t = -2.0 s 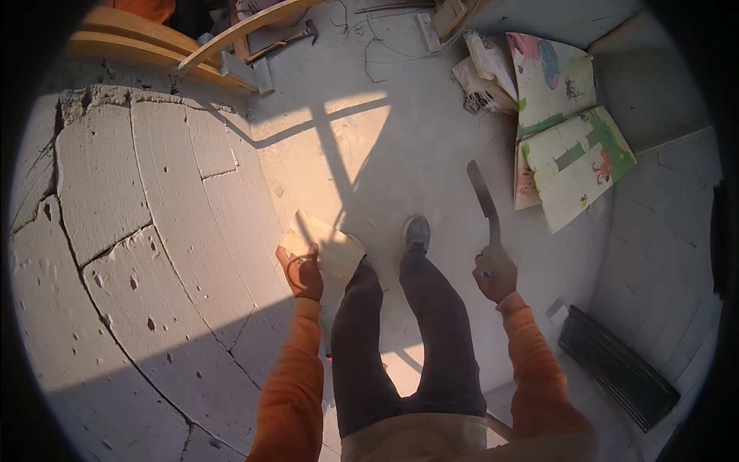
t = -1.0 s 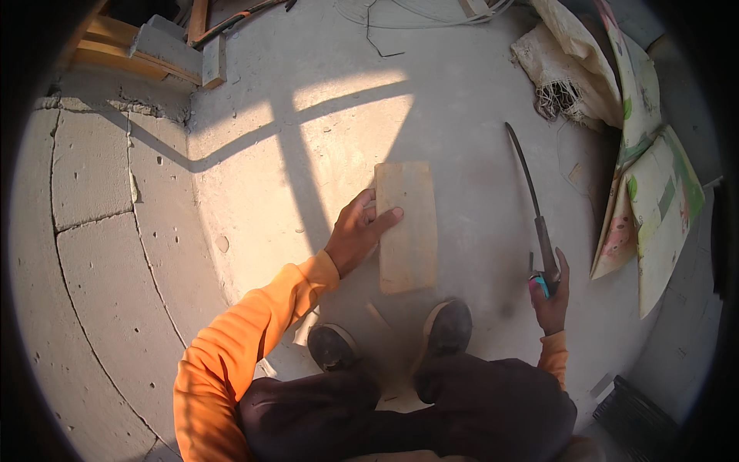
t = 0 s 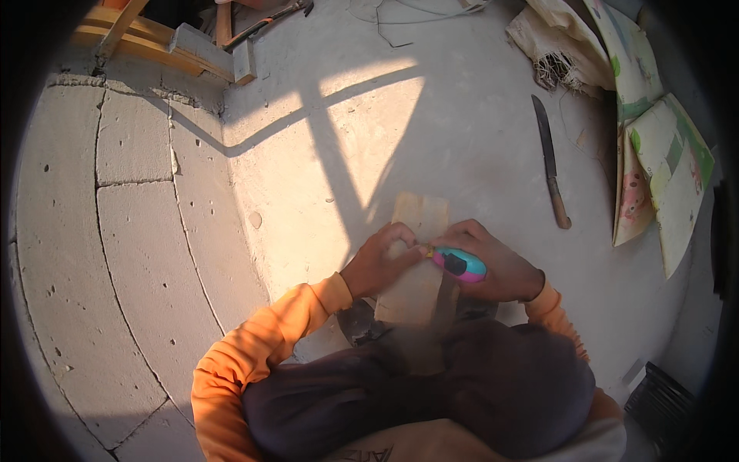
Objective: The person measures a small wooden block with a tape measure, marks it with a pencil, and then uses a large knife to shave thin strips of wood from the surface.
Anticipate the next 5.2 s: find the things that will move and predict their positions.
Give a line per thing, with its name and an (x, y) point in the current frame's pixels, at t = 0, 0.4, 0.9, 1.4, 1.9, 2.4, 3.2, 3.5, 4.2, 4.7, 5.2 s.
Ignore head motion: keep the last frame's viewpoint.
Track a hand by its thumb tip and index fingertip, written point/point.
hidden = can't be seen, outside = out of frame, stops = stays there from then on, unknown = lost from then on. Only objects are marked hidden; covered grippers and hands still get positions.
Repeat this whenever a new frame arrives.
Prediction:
small flat wooden block: (413, 259) (398, 257) (403, 263) (407, 250) (403, 249) (406, 256) (396, 245) (388, 228) (394, 234) (392, 228) (371, 214)
pink and turquoise tape measure: (460, 264) (485, 256) (476, 250) (471, 234) (473, 231) (473, 225) (484, 216) (473, 255) (462, 259) (457, 256) (436, 243)
left hand: (422, 253)/(412, 249) (392, 246)/(385, 243) (401, 257)/(392, 224) (410, 243)/(394, 212) (401, 240)/(391, 213) (405, 246)/(395, 215) (388, 225)/(379, 212) (372, 206)/(369, 196) (380, 210)/(369, 201) (382, 213)/(379, 214) (369, 213)/(380, 220)
right hand: (463, 286)/(440, 247) (474, 272)/(469, 249) (467, 250)/(465, 249) (464, 231)/(462, 230) (466, 227)/(463, 225) (471, 226)/(470, 224) (477, 214)/(476, 211) (471, 255)/(466, 251) (458, 259)/(457, 257) (455, 257)/(457, 255) (433, 246)/(432, 244)

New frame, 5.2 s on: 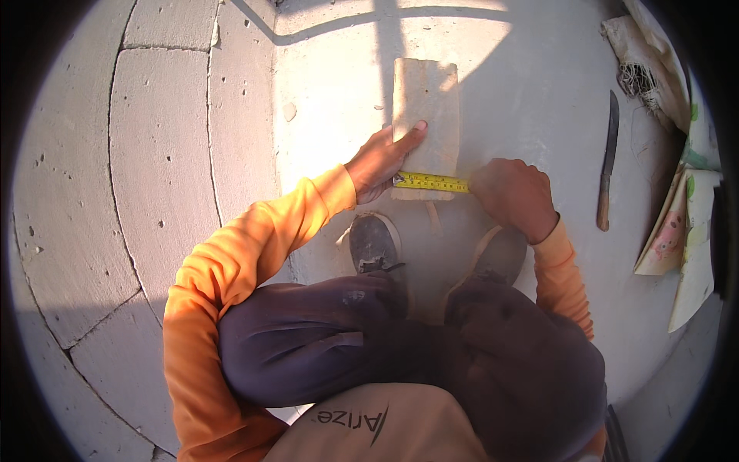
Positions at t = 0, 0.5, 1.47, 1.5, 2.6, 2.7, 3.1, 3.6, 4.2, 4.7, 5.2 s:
small flat wooden block: (426, 129) (423, 130) (424, 141) (422, 140) (527, 77) (552, 88) (573, 103) (485, 78) (477, 93) (423, 133) (417, 145)
pink and turquoise tape measure: (485, 186) (479, 187) (469, 180) (469, 177) (521, 136) (542, 139) (564, 152) (508, 148) (503, 168) (469, 172) (458, 187)
thin nail-like marking tool: hidden hidden hidden hidden hidden hidden hidden hidden hidden (502, 161) (462, 160)
left hand: (427, 126)/(432, 140) (425, 183)/(428, 143) (423, 179)/(430, 156) (423, 177)/(429, 153) (506, 96)/(512, 75) (528, 104)/(533, 86) (547, 121)/(555, 105) (474, 111)/(474, 84) (463, 135)/(468, 106) (423, 169)/(423, 143) (420, 185)/(423, 160)
right hand: (481, 186)/(479, 185) (473, 188)/(471, 188) (456, 174)/(465, 174) (458, 172)/(466, 172) (471, 409)/(468, 410) (431, 412)/(429, 412) (395, 378)/(399, 379) (419, 391)/(421, 391) (477, 382)/(477, 380) (491, 202)/(500, 172) (464, 196)/(463, 174)

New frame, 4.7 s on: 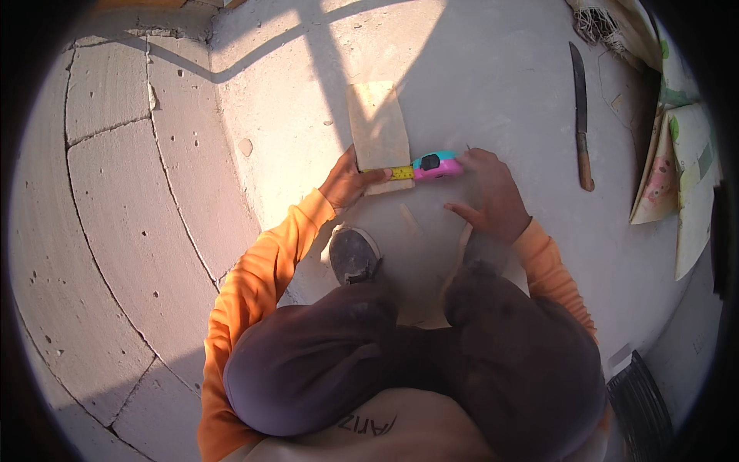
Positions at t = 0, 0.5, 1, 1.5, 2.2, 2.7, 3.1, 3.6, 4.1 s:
small flat wooden block: (381, 136) (378, 149) (379, 151) (379, 152) (381, 153) (380, 155) (379, 157) stops
pink and turquoise tape measure: (436, 166) (429, 182) (430, 186) (431, 188) (440, 187) (441, 187) (441, 186) (436, 188) (434, 189)
thin nail-like marking tool: (468, 148) (426, 155) (429, 159) (430, 162) (420, 209) (417, 204) (415, 204) (417, 204) (411, 202)
left hand: (389, 174)/(384, 145) (390, 190)/(388, 163) (387, 187)/(387, 170) (392, 191)/(394, 177) (395, 195)/(395, 177) (397, 199)/(393, 173) (398, 199)/(394, 175) (391, 199)/(393, 181) (390, 201)/(391, 177)
right hand: (465, 192)/(467, 160) (437, 191)/(430, 170) (437, 196)/(431, 175) (439, 198)/(432, 175) (430, 227)/(422, 215) (427, 219)/(423, 205) (424, 219)/(419, 203) (425, 217)/(423, 205) (418, 225)/(414, 213)

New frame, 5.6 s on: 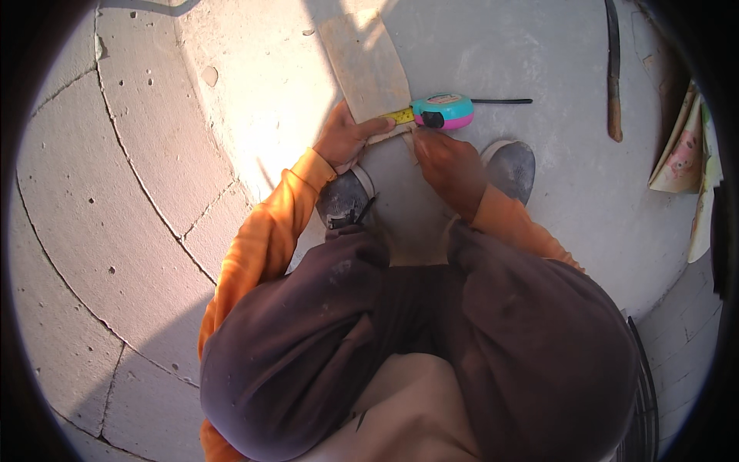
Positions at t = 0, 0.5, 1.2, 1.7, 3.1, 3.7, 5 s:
small flat wooden block: (368, 76) (368, 75) (368, 77) (372, 77) (376, 75) (399, 84) (392, 84)
pink and turquoise tape measure: (442, 112) (442, 111) (442, 111) (442, 112) (423, 102) (398, 37) (393, 36)
thin nail-like marking tool: (411, 129) (410, 128) (414, 128) (427, 160) hidden hidden hidden
left hand: (391, 121)/(390, 98) (390, 123)/(389, 99) (394, 123)/(391, 101) (397, 124)/(393, 102) (399, 135)/(377, 95) (405, 145)/(385, 102) (335, 39)/(381, 53)
right hand: (419, 150)/(421, 145) (417, 146)/(420, 143) (422, 147)/(420, 140) (438, 166)/(436, 158) (438, 117)/(431, 85) (407, 52)/(408, 20) (402, 50)/(399, 20)

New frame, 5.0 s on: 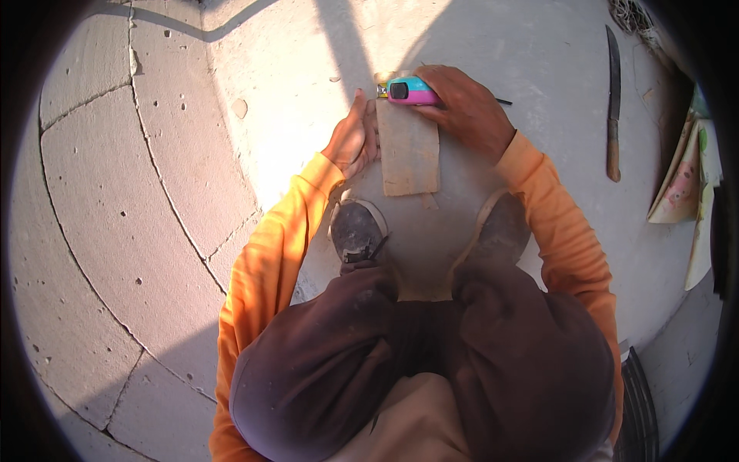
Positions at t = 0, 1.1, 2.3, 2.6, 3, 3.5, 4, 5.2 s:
small flat wooden block: (409, 133) (414, 143) (380, 160) (384, 161) (381, 163) (386, 166) stops
pink and turquoise tape measure: (412, 91) (425, 98) (448, 129) (445, 123) (439, 129) stops
left hand: (359, 88)/(400, 102) (392, 93)/(393, 112) (356, 117)/(365, 130) (362, 118)/(371, 137) (360, 134)/(364, 132) (362, 129)/(368, 142) (361, 128)/(370, 147) (364, 137)/(367, 134)
right hand: (420, 105)/(418, 76) (435, 114)/(435, 79) (458, 147)/(462, 113) (455, 141)/(458, 110) (448, 146)/(450, 116) (449, 148)/(458, 112) (423, 164)/(419, 147) (407, 149)/(411, 145)

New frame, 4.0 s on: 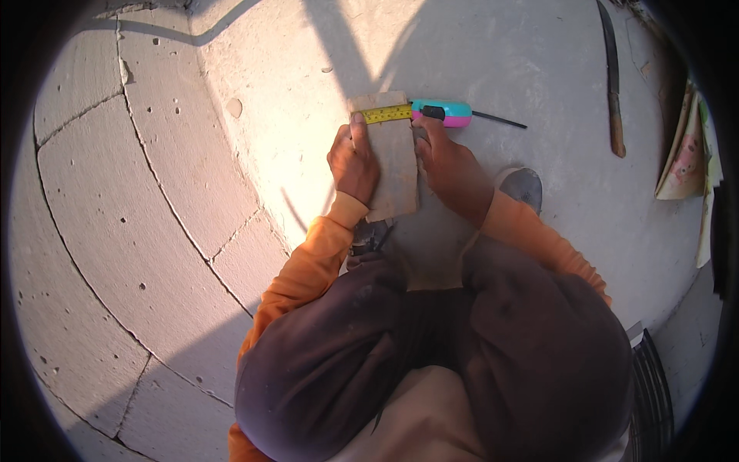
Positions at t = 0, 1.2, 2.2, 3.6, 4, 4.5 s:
small flat wooden block: (387, 156) (388, 154) (389, 155) (382, 154) (376, 146) (391, 151)
pink and turquoise tape measure: (441, 113) (442, 113) (442, 110) (426, 119) (433, 117) (450, 106)
left hand: (357, 117)/(368, 135) (361, 126)/(365, 124) (362, 134)/(360, 113) (359, 126)/(359, 119) (363, 117)/(362, 105) (375, 120)/(380, 113)
right hand: (423, 148)/(418, 131) (406, 135)/(410, 130) (408, 134)/(409, 126) (447, 131)/(451, 100) (443, 133)/(448, 105) (458, 121)/(475, 90)

